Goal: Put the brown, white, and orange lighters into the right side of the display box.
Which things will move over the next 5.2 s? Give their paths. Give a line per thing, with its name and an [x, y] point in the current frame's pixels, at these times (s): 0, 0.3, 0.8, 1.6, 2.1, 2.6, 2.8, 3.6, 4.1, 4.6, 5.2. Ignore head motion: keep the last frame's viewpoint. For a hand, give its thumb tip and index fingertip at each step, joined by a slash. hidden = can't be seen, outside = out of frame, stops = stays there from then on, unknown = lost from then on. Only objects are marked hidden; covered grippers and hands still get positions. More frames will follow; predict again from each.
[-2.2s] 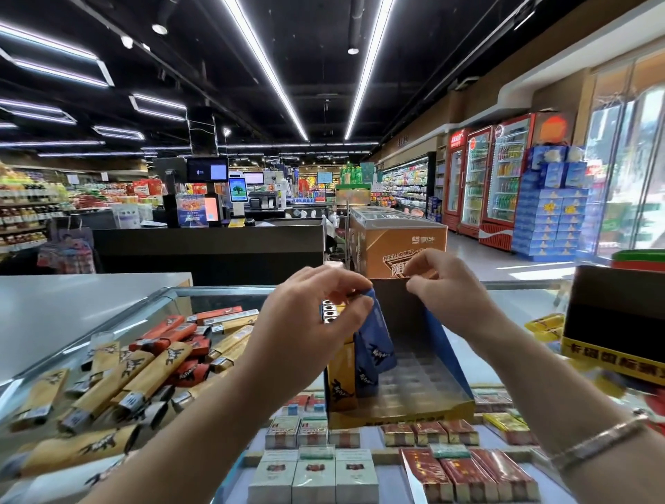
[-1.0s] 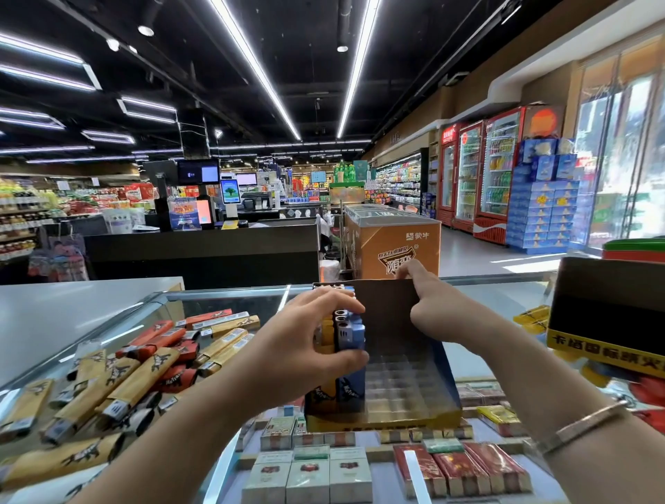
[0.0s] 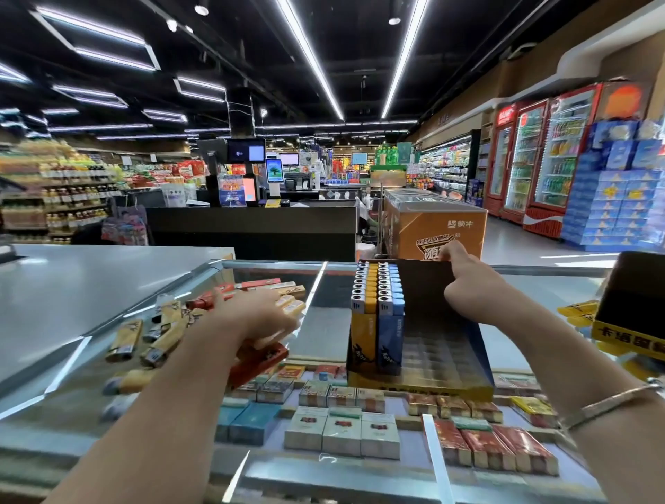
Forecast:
brown lighter: hidden [305, 299] [293, 269] [308, 266] [344, 255] [449, 252] [447, 281] [447, 291] [445, 293] stops
brown lighter: hidden hidden hidden [281, 256] [310, 253] [316, 249] [312, 248] [330, 255] [337, 244] [369, 230] [452, 269]
brown lighter: hidden hidden hidden hidden [316, 282] [320, 278] [318, 276] [314, 280] [318, 275] [328, 285] [336, 238]
orange lighter: [258, 364] [278, 369] stops
left hand: [301, 324]/[278, 314] [316, 321]/[301, 315] [301, 285]/[292, 271] [315, 243]/[311, 246] [340, 230]/[339, 241] [326, 231]/[338, 245] [320, 235]/[337, 238] [326, 231]/[329, 244] [328, 230]/[326, 236] [342, 232]/[352, 248] [328, 238]/[325, 233]
right hand: [452, 287]/[436, 259] [450, 288]/[436, 260] [447, 287]/[435, 265] [437, 272]/[435, 251] [355, 272]/[340, 251] [449, 222]/[443, 213] [437, 259]/[432, 247] [449, 265]/[435, 262] [364, 272]/[364, 247] [394, 234]/[391, 216] [457, 239]/[445, 228]

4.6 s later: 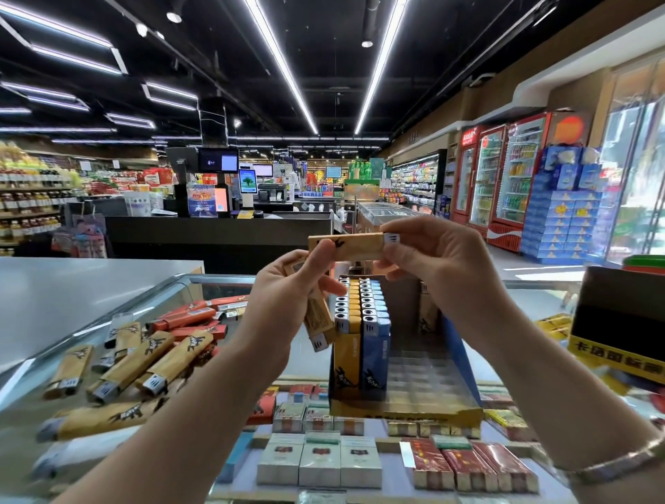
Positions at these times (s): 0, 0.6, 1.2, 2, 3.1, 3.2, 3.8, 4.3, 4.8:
cardboard lighter display box: [403, 358] [403, 358] [403, 358] [403, 358] [403, 358] [403, 358] [403, 358] [389, 358] [372, 359]
brown lighter: [353, 246] [435, 285] [430, 309] [434, 310] hidden hidden hidden hidden hidden
brown lighter: [315, 310] [319, 256] [329, 258] [351, 260] [435, 308] [434, 311] [435, 319] [412, 329] [412, 329]
left hand: [326, 248]/[335, 264] [310, 254]/[306, 249] [327, 273]/[330, 248] [357, 280]/[353, 262] [399, 347]/[403, 303] [399, 345]/[406, 304] [398, 346]/[405, 308] [387, 308]/[383, 311] [326, 286]/[339, 267]
right hand: [379, 251]/[377, 232] [439, 255]/[427, 244] [426, 282]/[413, 277] [393, 245]/[390, 246] [425, 278]/[416, 274] [424, 288]/[414, 285] [422, 299]/[416, 286] [391, 305]/[400, 281] [383, 306]/[391, 282]

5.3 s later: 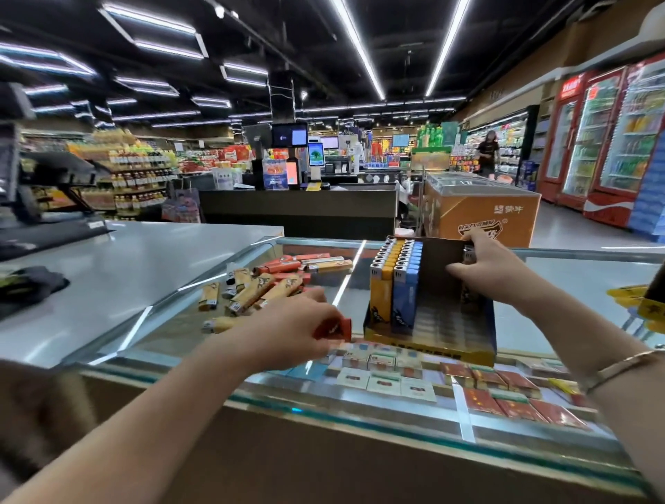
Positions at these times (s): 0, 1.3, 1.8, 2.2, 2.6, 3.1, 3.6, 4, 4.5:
brown lighter: hidden hidden hidden hidden hidden hidden [333, 252] [429, 192] [460, 180]
brown lighter: [223, 324] [259, 317] [263, 310] [301, 310] [337, 306] [321, 262] [305, 217] [377, 165] [345, 174]
white lighter: [240, 336] [240, 336] [253, 335] [301, 318] [341, 310] [351, 293] [318, 256] [411, 199] [388, 198]
orange lighter: [332, 328] [237, 314] [244, 306] [280, 312] [321, 306] [338, 292] [303, 219] [378, 167] [354, 188]
left hand: [341, 342]/[351, 318] [257, 349]/[253, 334] [254, 347]/[254, 325] [300, 329]/[308, 305] [337, 323]/[336, 310] [339, 308]/[339, 301] [334, 226]/[331, 217] [418, 165]/[416, 166] [381, 159]/[383, 161]
right hand: [445, 266]/[454, 244] [445, 267]/[455, 246] [444, 268]/[455, 246] [444, 268]/[454, 247] [443, 266]/[453, 246] [445, 266]/[454, 248] [442, 264]/[451, 245] [436, 207]/[435, 207] [474, 200]/[466, 185]

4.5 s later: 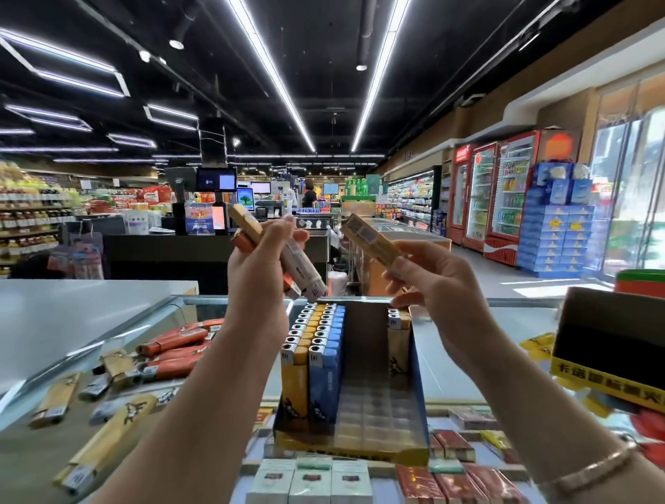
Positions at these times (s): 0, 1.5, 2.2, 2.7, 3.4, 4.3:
brown lighter: [376, 245] [396, 351] [392, 357] [392, 363] stops
brown lighter: [255, 233] [301, 265] [295, 268] [292, 266] [315, 257] [311, 266]
white lighter: [298, 265] [353, 278] [348, 274] [345, 262] [386, 271] [369, 294]
orange lighter: [256, 256] [289, 279] [288, 289] [283, 283] [302, 263] [301, 269]
left hand: [292, 219]/[293, 221] [332, 259]/[330, 259] [326, 259]/[323, 257] [319, 257]/[317, 255] [342, 267]/[336, 266] [328, 270]/[319, 273]
right hand: [392, 264]/[383, 249] [386, 330]/[384, 316] [382, 336]/[381, 324] [399, 280]/[393, 276] [405, 264]/[404, 246] [383, 287]/[379, 270]

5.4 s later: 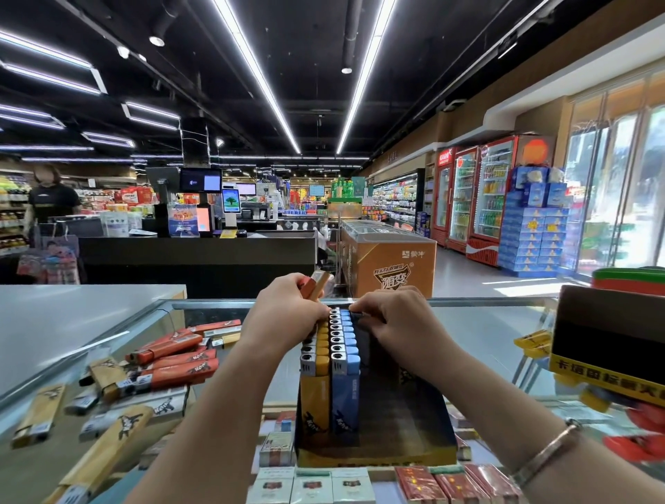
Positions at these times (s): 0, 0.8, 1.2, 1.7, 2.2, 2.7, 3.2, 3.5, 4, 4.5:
brown lighter: [319, 286] [326, 286] [327, 285] [326, 285] [313, 272] [332, 260] [398, 243] [422, 291] [417, 355] [418, 359]
white lighter: [363, 327] [365, 321] [361, 323] [360, 323] [362, 326] [374, 338] stops
orange lighter: [309, 288] [314, 289] [314, 289] [314, 289] [301, 277] [318, 288] [323, 289] [338, 294] [354, 288] [356, 287]
left hand: [330, 307]/[322, 295] [334, 303]/[327, 293] [335, 302]/[326, 291] [333, 302]/[326, 291] [326, 278]/[321, 287] [355, 249]/[352, 258] [316, 225]/[348, 255] [329, 241]/[342, 277] [354, 267]/[338, 278] [355, 268]/[338, 276]
right hand: [355, 314]/[342, 303] [361, 301]/[361, 294] [355, 307]/[360, 302] [359, 307]/[364, 306] [370, 317]/[352, 289] [344, 305]/[341, 274] [415, 259]/[409, 237] [427, 264]/[419, 252] [403, 330]/[394, 323] [401, 339]/[396, 332]

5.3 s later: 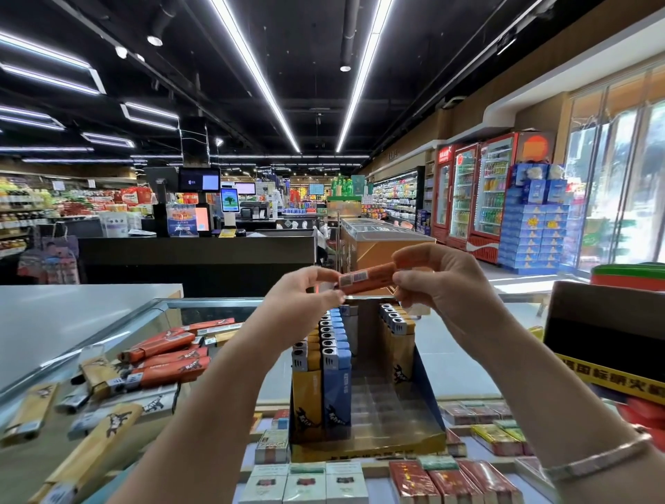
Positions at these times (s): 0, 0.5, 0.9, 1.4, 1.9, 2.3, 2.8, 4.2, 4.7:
cardboard lighter display box: [367, 387] [366, 392] [369, 399] [370, 399] [369, 400] [369, 399] [362, 396] [330, 397] [328, 397]
orange lighter: [369, 279] [385, 293] [383, 327] [383, 332] [383, 332] [379, 339] stops
left hand: [348, 291]/[350, 280] [350, 318]/[356, 305] [357, 316]/[363, 303] [358, 316]/[363, 305] [358, 315]/[362, 305] [358, 314]/[363, 303] [349, 311]/[353, 301] [169, 398]/[185, 382] [187, 413]/[153, 374]
right hand: [391, 280]/[390, 263] [384, 276]/[389, 263] [380, 306]/[368, 297] [378, 305]/[367, 304] [376, 309]/[366, 305] [396, 294]/[378, 310] [365, 314]/[356, 315] [344, 310]/[333, 319] [344, 312]/[332, 321]

